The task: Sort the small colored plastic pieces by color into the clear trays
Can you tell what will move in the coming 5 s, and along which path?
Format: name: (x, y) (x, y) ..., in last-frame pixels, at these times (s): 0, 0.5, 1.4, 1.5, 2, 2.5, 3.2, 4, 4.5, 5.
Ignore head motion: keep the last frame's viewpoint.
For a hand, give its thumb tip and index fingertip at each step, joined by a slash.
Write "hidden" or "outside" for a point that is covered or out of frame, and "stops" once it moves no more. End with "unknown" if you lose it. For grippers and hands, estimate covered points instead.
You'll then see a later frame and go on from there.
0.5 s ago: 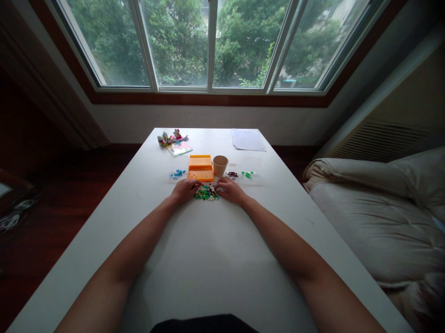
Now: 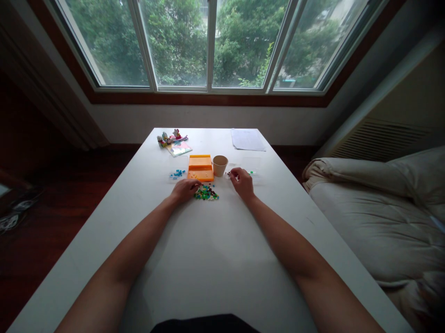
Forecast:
small dark red plastic piece: hidden hidden hidden hidden (214, 187) (230, 174) hidden hidden hidden hidden
small dark red plastic piece: hidden hidden hidden hidden hidden hidden (211, 187) (217, 183) (230, 172) hidden
right hand: (231, 176)/(229, 175) (243, 171)/(240, 169) (214, 191)/(215, 192) (213, 192)/(214, 192) (216, 189)/(215, 189) (233, 172)/(231, 170) (213, 192)/(208, 189) (220, 183)/(218, 183) (234, 171)/(234, 167) (229, 176)/(226, 173)

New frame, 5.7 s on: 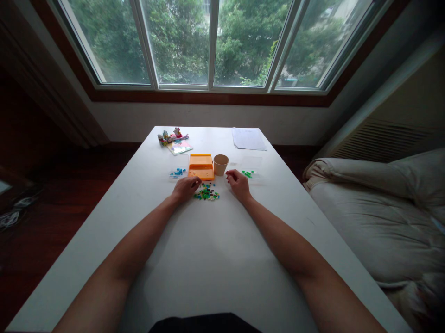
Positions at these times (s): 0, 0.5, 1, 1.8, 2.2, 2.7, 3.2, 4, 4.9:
small green plastic piece: hidden hidden hidden hidden hidden hidden hidden (218, 186) (250, 170)
left hand: (199, 183)/(200, 183) (190, 175)/(191, 174) (198, 188)/(201, 186) (200, 188)/(201, 188) (201, 187)/(201, 188) (201, 187)/(201, 187) (201, 187)/(201, 188) (203, 188)/(203, 188) (200, 186)/(205, 185)
right hand: (230, 176)/(226, 174) (228, 177)/(225, 175) (225, 180)/(222, 178) (219, 190)/(216, 190) (216, 192)/(215, 191) (217, 190)/(215, 190) (221, 185)/(217, 186) (220, 188)/(218, 188) (254, 170)/(252, 168)

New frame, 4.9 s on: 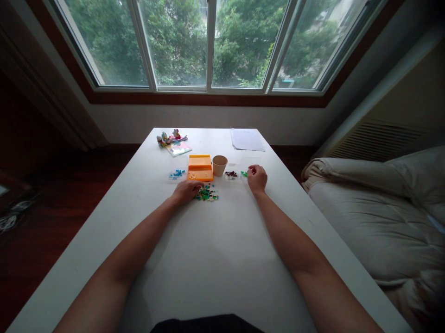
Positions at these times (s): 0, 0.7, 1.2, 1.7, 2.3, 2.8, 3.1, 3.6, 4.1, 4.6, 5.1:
small green plastic piece: hidden hidden hidden hidden hidden hidden (220, 186) (221, 185) (245, 170) hidden hidden
right hand: (252, 170)/(250, 169) (243, 172)/(240, 170) (218, 188)/(209, 185) (221, 187)/(215, 189) (218, 189)/(214, 188) (220, 191)/(218, 191) (222, 190)/(220, 189) (222, 186)/(222, 186) (246, 169)/(246, 170) (250, 170)/(248, 170) (243, 171)/(240, 171)

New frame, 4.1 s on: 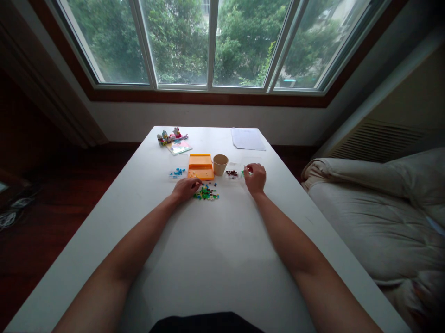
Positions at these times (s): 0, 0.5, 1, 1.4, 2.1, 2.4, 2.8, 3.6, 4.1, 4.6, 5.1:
small blue plastic piece: hidden hidden hidden hidden hidden hidden hidden (211, 182) (176, 169) hidden hidden
left hand: (200, 185)/(201, 184) (200, 187)/(204, 185) (200, 186)/(201, 186) (183, 172)/(183, 171) (199, 182)/(200, 182) (200, 184)/(202, 183) (201, 185)/(203, 185) (209, 183)/(208, 185) (179, 169)/(178, 171) (183, 170)/(183, 173) (194, 176)/(194, 178)
right hand: (247, 168)/(246, 169) (250, 170)/(249, 169) (243, 170)/(241, 170) (236, 173)/(234, 172) (220, 187)/(216, 184) (220, 187)/(217, 186) (220, 187)/(218, 186) (216, 184)/(214, 185) (219, 186)/(217, 186) (221, 197)/(218, 196) (219, 195)/(218, 195)

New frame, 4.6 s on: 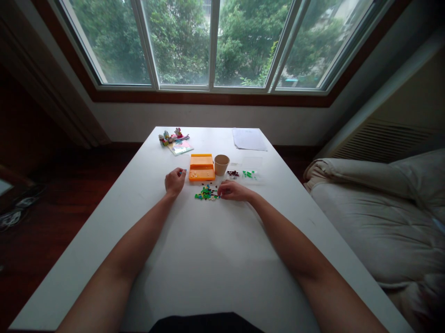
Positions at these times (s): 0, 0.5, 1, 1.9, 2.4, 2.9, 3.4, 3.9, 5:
small blue plastic piece: hidden (219, 192) (212, 185) (179, 170) hidden hidden hidden hidden hidden
left hand: (185, 170)/(185, 173) (196, 176)/(196, 178) (211, 188)/(213, 186) (181, 169)/(180, 171) (201, 182)/(202, 182) (203, 187)/(208, 184) (202, 187)/(207, 185) (202, 186)/(203, 185) (192, 175)/(193, 174)
right hand: (223, 197)/(219, 196) (221, 195)/(220, 195) (215, 186)/(215, 186) (215, 191)/(207, 183) (214, 190)/(209, 185) (216, 190)/(208, 185) (218, 188)/(212, 183) stops

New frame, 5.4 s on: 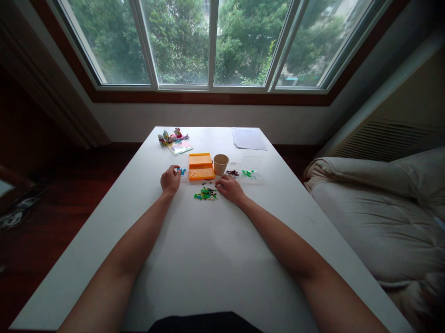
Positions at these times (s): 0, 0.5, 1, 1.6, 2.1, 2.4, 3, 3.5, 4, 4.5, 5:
small dark red plastic piece: hidden (217, 187) (217, 187) (230, 172) hidden hidden hidden hidden hidden hidden hidden
small dark red plastic piece: hidden hidden hidden hidden hidden (212, 183) (219, 184) (234, 172) hidden hidden hidden
left hand: (180, 171)/(180, 169) (198, 183)/(199, 182) (199, 185)/(200, 186) (202, 187)/(203, 187) (201, 185)/(204, 184) (201, 185)/(205, 183) (198, 184)/(199, 184) (198, 184)/(199, 183) (198, 184)/(198, 184) (184, 173)/(184, 172) (189, 175)/(191, 172)
right hand: (218, 187)/(216, 185) (218, 187)/(217, 187) (218, 187)/(217, 188) (233, 173)/(232, 174) (218, 183)/(214, 182) (216, 185)/(211, 183) (220, 185)/(219, 185) (237, 171)/(234, 170) (227, 178)/(222, 178) (218, 186)/(211, 185) (216, 187)/(206, 185)

